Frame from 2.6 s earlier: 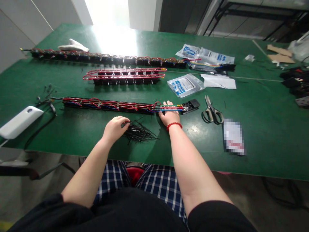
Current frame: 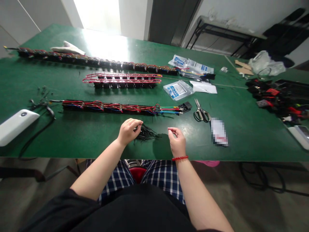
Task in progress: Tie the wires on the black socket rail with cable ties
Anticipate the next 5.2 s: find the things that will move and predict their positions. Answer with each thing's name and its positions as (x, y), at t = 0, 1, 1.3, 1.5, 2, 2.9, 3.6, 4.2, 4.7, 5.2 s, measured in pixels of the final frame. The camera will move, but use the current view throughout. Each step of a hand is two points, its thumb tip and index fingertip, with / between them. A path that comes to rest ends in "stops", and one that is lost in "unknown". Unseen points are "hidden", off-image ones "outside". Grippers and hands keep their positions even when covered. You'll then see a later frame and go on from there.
black cable tie: hidden (157, 128) (166, 121) (166, 122) (167, 123) (159, 122) (142, 101) (141, 103) (140, 105) (140, 109)
left hand: (140, 125)/(142, 124) (139, 123)/(141, 121) (138, 121)/(140, 120) (137, 120)/(139, 119) (136, 112)/(137, 112) (136, 109)/(137, 109) (137, 109)/(138, 109) (136, 109)/(138, 109) (138, 112)/(138, 112) (140, 113)/(135, 117)
right hand: (169, 130)/(167, 128) (157, 126)/(158, 123) (167, 121)/(170, 118) (167, 121)/(170, 119) (169, 121)/(170, 121) (162, 119)/(163, 119) (145, 95)/(145, 95) (143, 99)/(141, 100) (142, 100)/(139, 102) (141, 103)/(139, 103)

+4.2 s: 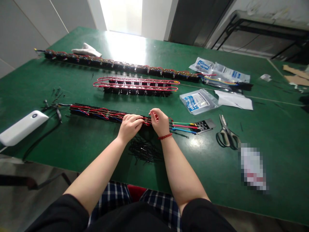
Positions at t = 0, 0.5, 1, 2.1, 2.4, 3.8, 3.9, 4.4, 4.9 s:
black cable tie: (149, 117) (148, 119) (147, 123) stops
left hand: (143, 122)/(145, 122) (143, 126)/(144, 126) (147, 127)/(140, 130) (141, 128)/(143, 128) (144, 126)/(146, 125) (144, 125)/(146, 125) (143, 125)/(146, 125) (147, 127)/(146, 127) (145, 127)/(148, 125)
right hand: (151, 113)/(149, 113) (150, 114)/(147, 114) (149, 116)/(147, 116) (149, 117)/(147, 118) (149, 117)/(146, 118) (148, 119)/(146, 121) stops

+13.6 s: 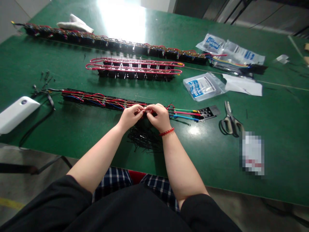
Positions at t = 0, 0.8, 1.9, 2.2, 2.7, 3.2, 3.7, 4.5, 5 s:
right hand: (148, 111)/(145, 111) (148, 108)/(144, 110) (148, 109)/(145, 111) (149, 110)/(146, 111) (148, 111)/(146, 110) (147, 110)/(145, 110) (148, 110)/(146, 113) (149, 113)/(147, 115) (148, 113)/(149, 117)

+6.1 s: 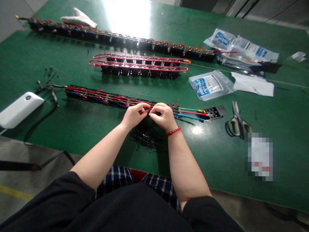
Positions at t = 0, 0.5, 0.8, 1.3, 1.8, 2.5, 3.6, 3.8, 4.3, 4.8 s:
left hand: (146, 112)/(149, 108) (146, 112)/(149, 108) (146, 111)/(149, 108) (146, 110)/(149, 108) (146, 111)/(149, 108) (147, 110)/(149, 108) (143, 110)/(145, 107) (143, 112)/(145, 111) (146, 124)/(148, 123) (145, 122)/(146, 123)
right hand: (152, 113)/(150, 116) (151, 114)/(151, 117) (152, 114)/(152, 117) (152, 113)/(150, 116) (152, 114)/(150, 117) (155, 109)/(154, 112) (175, 117)/(182, 109) stops

